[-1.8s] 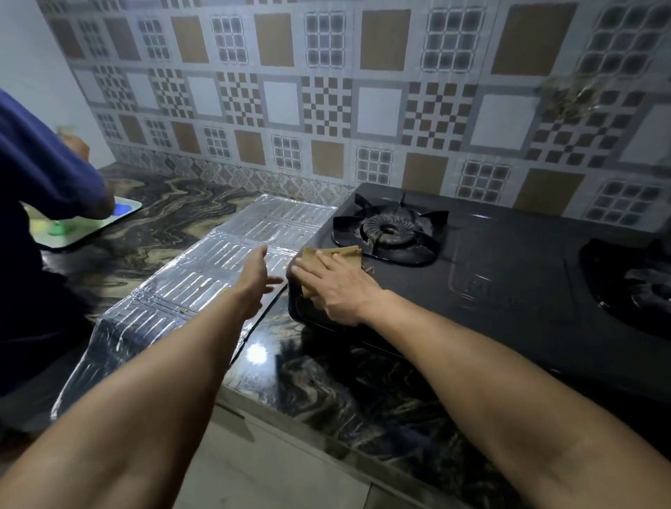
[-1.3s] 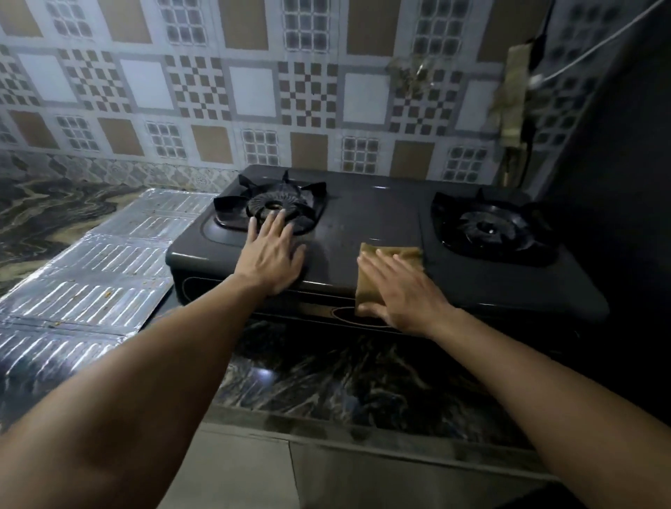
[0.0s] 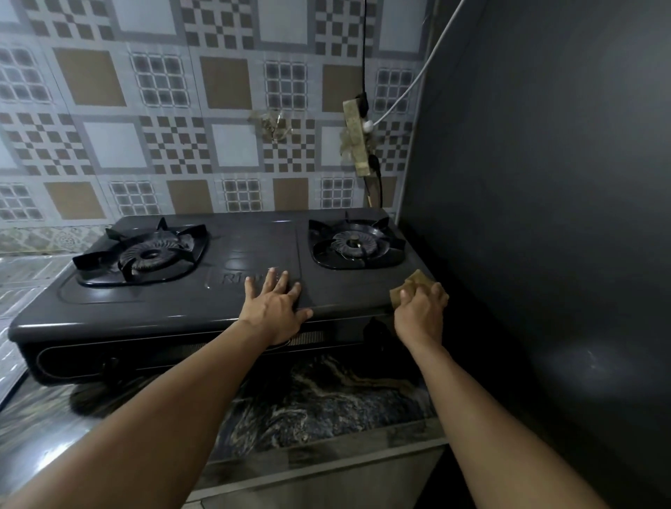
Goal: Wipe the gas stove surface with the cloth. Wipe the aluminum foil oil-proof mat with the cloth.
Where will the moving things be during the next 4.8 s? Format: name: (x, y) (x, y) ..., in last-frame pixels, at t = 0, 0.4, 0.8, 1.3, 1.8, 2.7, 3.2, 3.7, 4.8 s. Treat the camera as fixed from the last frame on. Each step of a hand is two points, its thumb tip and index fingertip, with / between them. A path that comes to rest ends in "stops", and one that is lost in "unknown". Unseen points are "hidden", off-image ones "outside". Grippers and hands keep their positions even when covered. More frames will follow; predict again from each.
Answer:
brown cloth: (412, 288) (372, 326) (322, 321) (211, 311) (39, 335) outside outside outside outside
aluminum foil oil-proof mat: (21, 299) (21, 299) (21, 299) (21, 299) (21, 299) outside outside outside outside
left hand: (311, 307)/(298, 279) (307, 295)/(315, 282) (294, 287)/(302, 294) (161, 290)/(162, 298) (7, 353)/(12, 338) outside outside outside outside
right hand: (404, 290)/(415, 292) (383, 293)/(368, 305) (342, 283)/(319, 299) (249, 297)/(230, 290) (39, 319)/(24, 310) outside outside outside outside

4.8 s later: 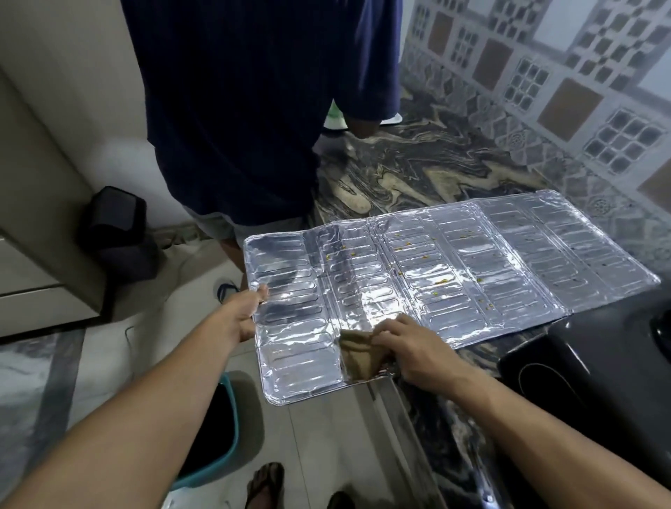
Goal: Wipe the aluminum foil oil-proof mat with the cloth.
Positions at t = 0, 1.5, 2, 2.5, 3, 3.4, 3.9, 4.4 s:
brown cloth: (362, 354) (361, 231) (341, 222) (273, 257) (298, 330) (317, 299) (324, 373) (337, 301)
aluminum foil oil-proof mat: (430, 278) (433, 267) (420, 266) (413, 269) (421, 272) stops
left hand: (270, 285)/(270, 296) (272, 280)/(264, 281) (267, 265)/(267, 273) (250, 254)/(282, 264) (261, 258)/(290, 269) (280, 317)/(290, 324) (281, 309)/(286, 317) (278, 321)/(279, 320)
right hand: (394, 353)/(373, 347) (364, 233)/(361, 227) (353, 225)/(345, 215) (298, 260)/(277, 249) (330, 324)/(298, 320) (339, 304)/(320, 293) (342, 361)/(319, 365) (338, 289)/(337, 288)

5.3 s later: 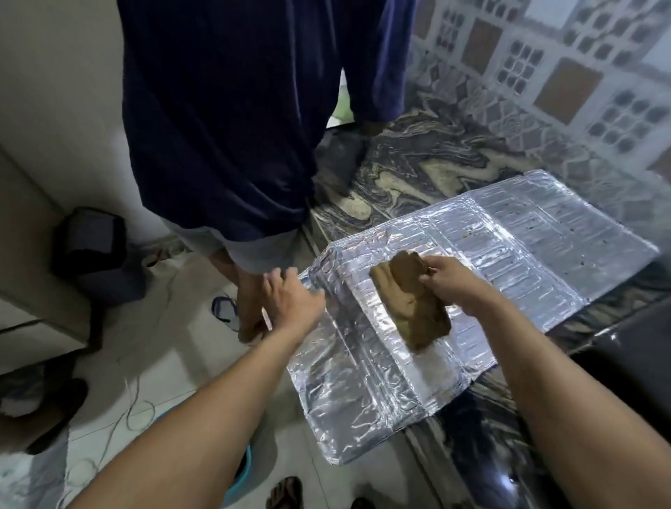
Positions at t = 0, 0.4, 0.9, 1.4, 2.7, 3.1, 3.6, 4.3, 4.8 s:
brown cloth: (409, 299) (453, 299) (446, 284) (425, 286) (486, 242) (502, 287) (522, 296) (523, 254) (456, 225)
aluminum foil oil-proof mat: (451, 283) (442, 298) (443, 286) stops
left hand: (317, 288)/(297, 271) (384, 302)/(371, 269) (404, 307)/(366, 253) (404, 314)/(367, 252) (400, 315)/(364, 249) (400, 316)/(363, 252) (434, 288)/(419, 226) (424, 284)/(419, 224) (424, 283)/(418, 223)
right hand: (424, 282)/(409, 277) (478, 283)/(472, 272) (439, 311)/(432, 283) (419, 317)/(410, 288) (465, 246)/(476, 232) (477, 299)/(493, 273) (493, 297)/(516, 281) (499, 250)/(511, 232) (441, 236)/(443, 217)

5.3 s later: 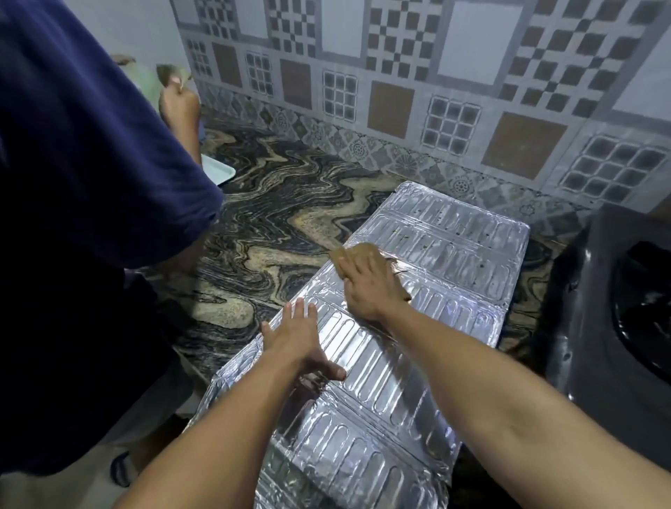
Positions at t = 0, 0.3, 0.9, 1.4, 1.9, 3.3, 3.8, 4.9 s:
brown cloth: (359, 260) (405, 291) (372, 341) (468, 334) (371, 314) (362, 255) (369, 255) (396, 297)
aluminum foil oil-proof mat: (383, 362) (378, 386) (340, 440) (349, 424) (348, 416) stops
left hand: (345, 375)/(310, 299) (337, 402)/(299, 317) (333, 406)/(300, 316) (331, 374)/(302, 320) (328, 375)/(302, 312) (313, 371)/(294, 293) (313, 371)/(295, 303) (314, 373)/(292, 315)
right hand: (344, 278)/(341, 254) (388, 309)/(380, 272) (363, 362)/(358, 319) (436, 343)/(458, 316) (353, 329)/(350, 298) (367, 277)/(346, 242) (379, 257)/(371, 255) (396, 284)/(432, 294)

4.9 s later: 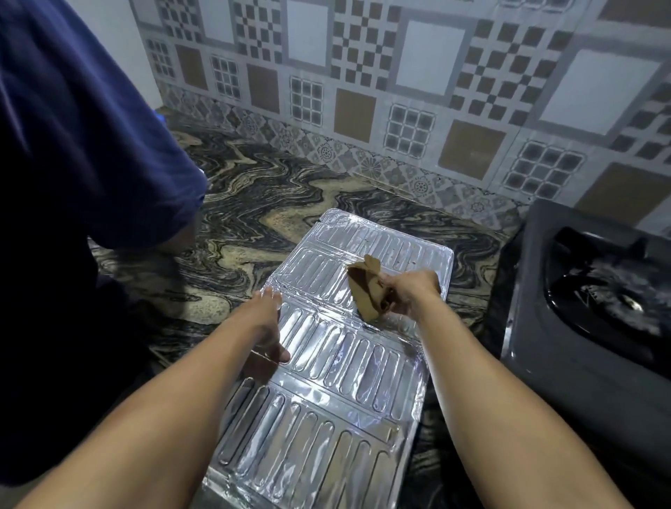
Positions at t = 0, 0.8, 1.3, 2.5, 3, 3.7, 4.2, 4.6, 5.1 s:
brown cloth: (366, 288) (367, 281) (314, 244) (363, 272) (334, 250) (404, 276) (414, 307) (423, 302) (369, 363)
aluminum foil oil-proof mat: (325, 397) (325, 397) (325, 397) (334, 406) (331, 401) (332, 411) (329, 420) (328, 419) (321, 416)
left hand: (292, 359)/(268, 307) (283, 352)/(270, 309) (293, 359)/(273, 290) (319, 333)/(279, 300) (320, 333)/(279, 305) (318, 335)/(281, 319) (321, 337)/(285, 325) (319, 336)/(284, 316) (322, 336)/(285, 324)
right hand: (366, 275)/(398, 284) (353, 290)/(359, 266) (309, 256)/(308, 238) (343, 279)/(350, 258) (321, 259)/(326, 240) (388, 277)/(409, 261) (393, 308)/(420, 290) (404, 311)/(422, 289) (366, 388)/(366, 339)

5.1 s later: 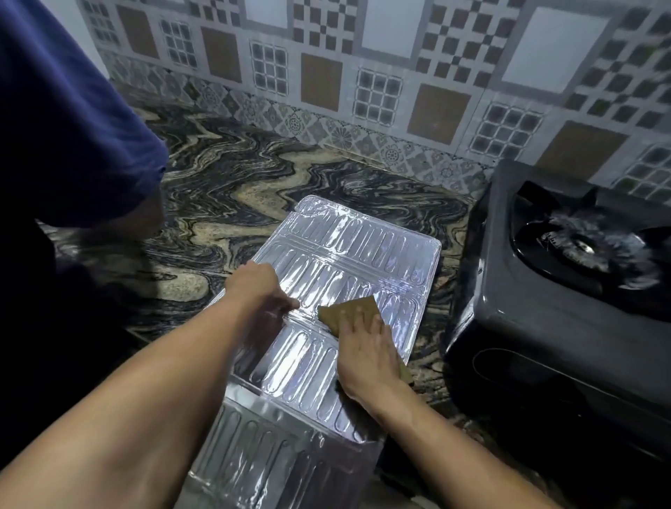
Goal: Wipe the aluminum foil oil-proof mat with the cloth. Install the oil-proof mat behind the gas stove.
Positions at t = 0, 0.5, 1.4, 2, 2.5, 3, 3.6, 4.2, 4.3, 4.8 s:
brown cloth: (352, 317) (359, 271) (330, 333) (405, 332) (417, 367) stops
aluminum foil oil-proof mat: (309, 378) (312, 379) (299, 380) (270, 356) (266, 339) (281, 323) (305, 324) (460, 192) (504, 169) outside
left hand: (304, 303)/(266, 295) (288, 308)/(252, 298) (228, 304)/(212, 307) (232, 238)/(209, 237) (252, 132)/(227, 119) (295, 45)/(252, 13) (379, 35)/(355, 16) (268, 143)/(259, 138) (244, 146)/(248, 139) (375, 60)/(378, 73)
right hand: (350, 347)/(348, 302) (373, 283)/(372, 273) (336, 351)/(326, 334) (406, 302)/(403, 294) (401, 358)/(374, 339) (443, 244)/(429, 231) (388, 17)/outside outside outside outside

